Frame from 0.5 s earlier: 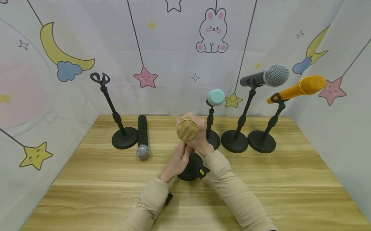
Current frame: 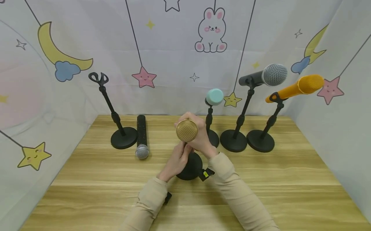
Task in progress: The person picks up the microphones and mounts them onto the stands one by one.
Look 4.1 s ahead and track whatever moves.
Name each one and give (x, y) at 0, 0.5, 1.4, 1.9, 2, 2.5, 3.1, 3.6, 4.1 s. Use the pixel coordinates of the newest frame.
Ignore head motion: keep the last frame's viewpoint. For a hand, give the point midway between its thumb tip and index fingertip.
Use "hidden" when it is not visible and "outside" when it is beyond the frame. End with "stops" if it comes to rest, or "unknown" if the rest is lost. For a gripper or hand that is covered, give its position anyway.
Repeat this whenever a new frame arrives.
left hand: (190, 145) (190, 145) (192, 150) (192, 155) stops
right hand: (174, 125) (176, 127) (196, 125) (183, 138) (182, 140) (182, 142) stops

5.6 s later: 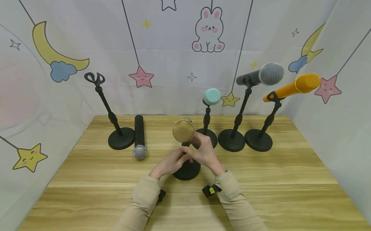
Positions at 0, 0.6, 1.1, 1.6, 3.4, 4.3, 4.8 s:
gold-headed microphone: (184, 130) (184, 130) (184, 130) (183, 129) (184, 121) (182, 100) (186, 100)
black microphone stand: (186, 155) (186, 155) (187, 155) (186, 155) (185, 150) (185, 145) (186, 145)
left hand: (188, 157) (188, 157) (189, 156) (188, 156) (189, 157) (189, 151) (187, 143)
right hand: (179, 143) (179, 143) (179, 144) (179, 143) (178, 134) (177, 121) (177, 121)

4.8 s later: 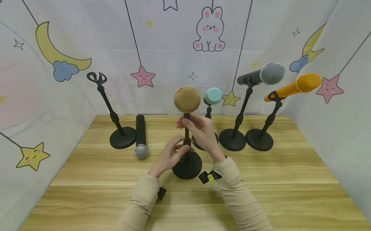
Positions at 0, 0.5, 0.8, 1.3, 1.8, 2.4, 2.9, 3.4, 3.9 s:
gold-headed microphone: (187, 99) (188, 99) (189, 100) (187, 102) (188, 102) (187, 101) (186, 102) (184, 101) (181, 92)
black microphone stand: (187, 144) (187, 144) (188, 144) (187, 144) (187, 144) (187, 144) (187, 144) (186, 144) (184, 137)
left hand: (188, 142) (186, 141) (186, 141) (189, 153) (189, 156) (188, 155) (188, 156) (189, 155) (186, 149)
right hand: (179, 120) (179, 120) (179, 125) (181, 142) (181, 143) (180, 143) (180, 143) (180, 145) (188, 137)

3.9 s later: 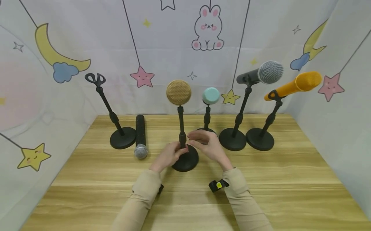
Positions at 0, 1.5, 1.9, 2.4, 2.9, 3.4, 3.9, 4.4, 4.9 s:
gold-headed microphone: (179, 92) (168, 74) stops
black microphone stand: (183, 137) (176, 120) stops
left hand: (185, 149) (179, 132) (178, 131) (179, 131) (178, 131) (177, 131) (155, 128) (110, 132) (105, 133)
right hand: (186, 138) (188, 135) (188, 135) (188, 135) (189, 135) (186, 136) (169, 139) (142, 146) (137, 141)

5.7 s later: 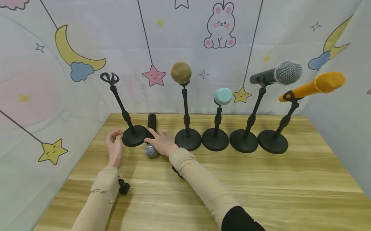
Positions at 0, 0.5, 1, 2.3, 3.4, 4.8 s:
black microphone with silver mesh head: (151, 137) (155, 136) (162, 138) (190, 142) (218, 146) (232, 135)
black microphone stand: (125, 114) (125, 114) (125, 114) (128, 119) (148, 136) (187, 151)
left hand: (119, 132) (121, 130) (125, 126) (129, 124) (153, 140) (188, 158)
right hand: (147, 141) (153, 141) (160, 139) (182, 135) (207, 140) (214, 125)

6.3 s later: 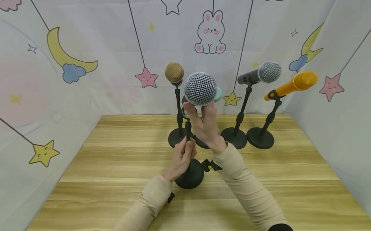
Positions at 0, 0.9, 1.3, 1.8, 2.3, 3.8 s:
black microphone with silver mesh head: (198, 92) (190, 97) (194, 98) (193, 101) (194, 100) (196, 105)
left hand: (191, 145) (191, 145) (190, 145) (191, 145) (190, 145) (186, 109)
right hand: (186, 96) (180, 99) (182, 98) (181, 97) (182, 97) (179, 99)

